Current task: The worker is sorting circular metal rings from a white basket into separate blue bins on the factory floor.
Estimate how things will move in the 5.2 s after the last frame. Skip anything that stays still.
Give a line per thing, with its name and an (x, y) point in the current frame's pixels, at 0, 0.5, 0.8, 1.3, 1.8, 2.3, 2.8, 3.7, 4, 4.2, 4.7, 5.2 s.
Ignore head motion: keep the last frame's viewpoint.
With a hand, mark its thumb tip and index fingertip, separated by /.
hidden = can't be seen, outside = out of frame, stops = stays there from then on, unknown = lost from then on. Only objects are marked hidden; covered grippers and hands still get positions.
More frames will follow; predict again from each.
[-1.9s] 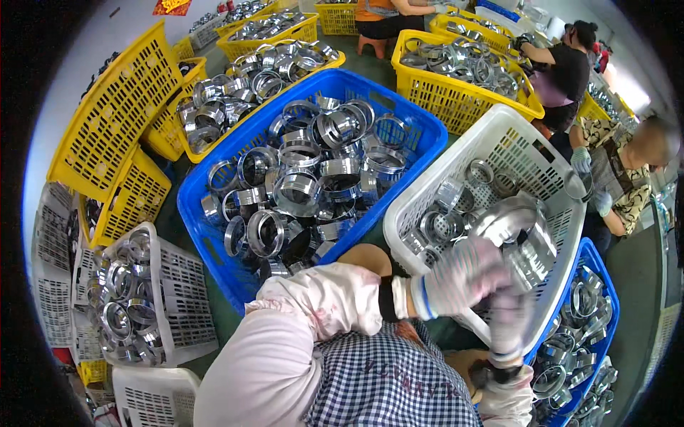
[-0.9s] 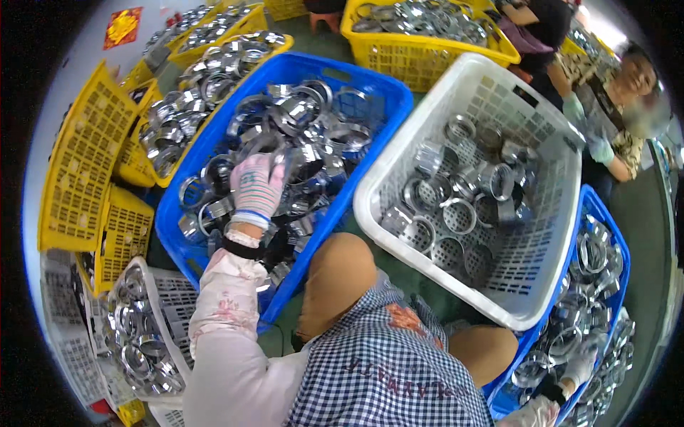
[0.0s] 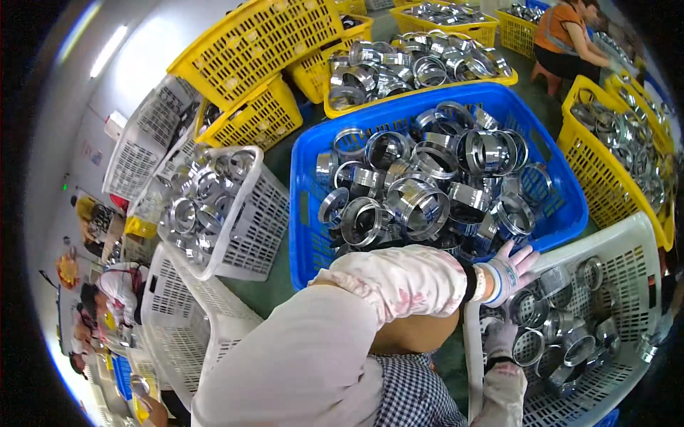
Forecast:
shiny steel ring: (492, 318) (574, 365) (565, 393) (556, 381) (566, 366) (402, 148) (496, 160) stops
shiny steel ring: (491, 326) (560, 391) (537, 425) outside (544, 417) hidden hidden hidden hidden hidden hidden hidden
shiny steel ring: (528, 346) (528, 346) (528, 346) (528, 346) (528, 346) (528, 346) (528, 346) (531, 332) (571, 361) (533, 395) (534, 386) (549, 377)
shiny steel ring: (527, 349) (527, 349) (527, 349) (527, 349) (527, 349) (527, 349) (527, 349) (536, 340) (571, 377) (523, 415) (516, 422) outside
left hand: (507, 294)/(531, 274) (530, 403)/(536, 384) (561, 394)/(568, 384) outside/(529, 417) (572, 370)/(574, 370) (413, 173)/(407, 167) (504, 295)/(530, 264) (522, 306)/(538, 276) (532, 395)/(536, 380) (562, 388)/(565, 380) (525, 417)/(525, 410) (555, 355)/(558, 356)
right hand: (489, 331)/(492, 329) (591, 401)/(582, 388) (519, 407)/(545, 393) (549, 423)/(573, 399) (529, 410)/(541, 395) unknown

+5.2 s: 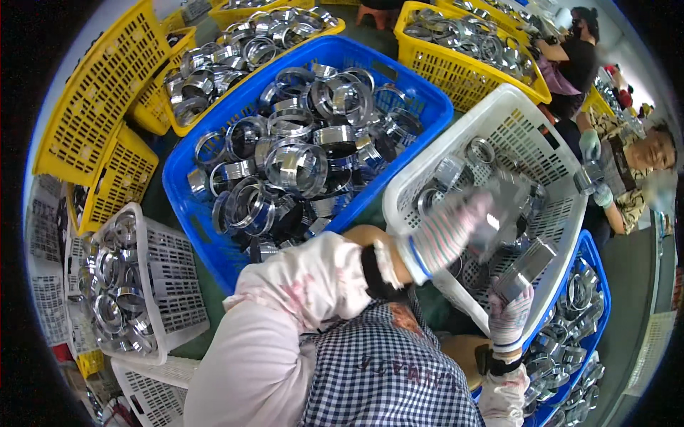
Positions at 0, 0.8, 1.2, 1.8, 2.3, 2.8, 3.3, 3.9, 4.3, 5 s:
shiny steel ring: (498, 213) (357, 104) (338, 125) (338, 125) (338, 125) hidden hidden hidden hidden hidden
shiny steel ring: (525, 270) (573, 337) hidden hidden hidden hidden hidden hidden hidden hidden
shiny steel ring: (445, 265) (445, 265) (445, 265) (456, 249) (500, 277) (513, 275) (520, 228) (479, 318) (497, 293) (525, 246)
shiny steel ring: (446, 267) (446, 267) (446, 267) (467, 256) (513, 290) (520, 292) (530, 245) (489, 324) (507, 302) (536, 260)
shiny steel ring: (468, 232) (468, 232) (469, 230) (474, 209) (522, 218) (555, 255) (544, 271) (522, 280) (507, 326) (492, 356)
shiny steel ring: (469, 234) (469, 234) (470, 232) (487, 214) (537, 232) (563, 272) (558, 292) (532, 295) (506, 346) (493, 375)
left hand: (489, 205)/(492, 209) (358, 135)/(357, 114) (394, 186)/(411, 142) (392, 184)/(409, 142) (486, 277)/(493, 257) (482, 290)/(478, 286) (486, 246)/(485, 243) (503, 315)/(486, 291) (482, 350)/(471, 310) (496, 249)/(487, 243)
right hand: (496, 293)/(507, 281) (568, 337)/(581, 336) (466, 248)/(471, 237) (481, 230)/(476, 227) (523, 248)/(514, 237) (542, 282)/(547, 251) (549, 299)/(537, 270) (506, 309)/(512, 265) (479, 308)/(469, 279) (498, 277)/(502, 263)

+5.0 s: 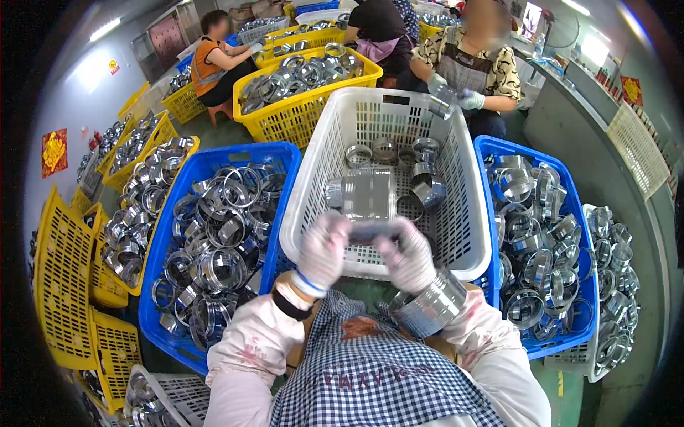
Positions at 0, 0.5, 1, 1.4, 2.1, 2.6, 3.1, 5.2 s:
shiny steel ring: (358, 203) (354, 215) (302, 194) (232, 224) hidden hidden hidden hidden
shiny steel ring: (382, 203) (378, 217) (365, 217) hidden hidden hidden hidden hidden
shiny steel ring: (425, 297) (448, 297) (437, 304) (518, 258) (370, 221) (379, 211) (378, 213) hidden
shiny steel ring: (435, 311) (458, 310) (447, 313) (513, 274) (393, 229) (400, 220) (401, 222) hidden
left hand: (349, 222)/(348, 224) (346, 215)/(346, 220) (258, 181)/(274, 184) (234, 224)/(224, 212) (377, 257)/(364, 257) (369, 236)/(359, 241) (363, 220)/(366, 228) (304, 226)/(289, 195)
right hand: (375, 238)/(374, 226) (391, 234)/(381, 225) (390, 258)/(383, 247) (516, 202)/(512, 203) (426, 212)/(399, 217) (397, 231)/(399, 207) (377, 266)/(374, 242) (397, 228)/(390, 230)

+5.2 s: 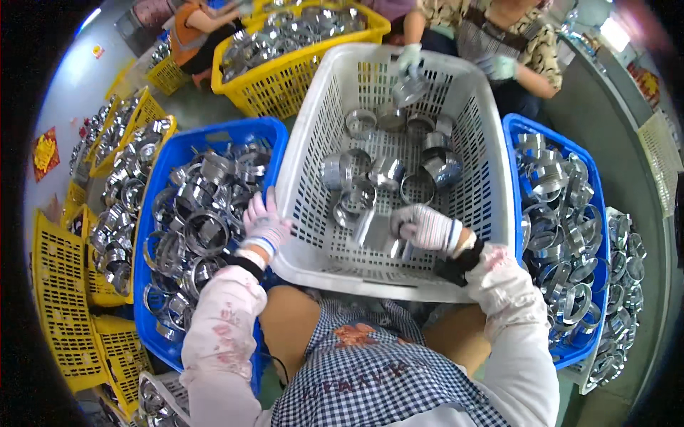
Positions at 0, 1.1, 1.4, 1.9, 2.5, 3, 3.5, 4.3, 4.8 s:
shiny steel ring: (372, 231) (359, 248) (393, 264) (181, 213) hidden hidden hidden hidden hidden
shiny steel ring: (395, 237) (397, 256) (436, 263) (560, 211) hidden hidden hidden hidden hidden
shiny steel ring: hidden hidden hidden (348, 215) (348, 215) (350, 208) (353, 212) (354, 281) (366, 290)
shiny steel ring: hidden hidden hidden (350, 218) (350, 218) (356, 209) (367, 210) (383, 298) (397, 309)
left hand: (297, 223)/(278, 185) (329, 245)/(362, 239) (401, 322)/(383, 314) (198, 231)/(194, 228) (263, 231)/(247, 206) (286, 238)/(261, 201) (299, 227)/(280, 193) (353, 249)/(359, 246) (369, 282)/(368, 276)
right hand: (409, 233)/(400, 236) (423, 262)/(410, 259) (488, 234)/(447, 223) (552, 244)/(549, 237) (509, 211)/(511, 197) (353, 222)/(365, 197) (385, 198)/(391, 194) (370, 295)/(360, 273) (392, 298)/(382, 279)

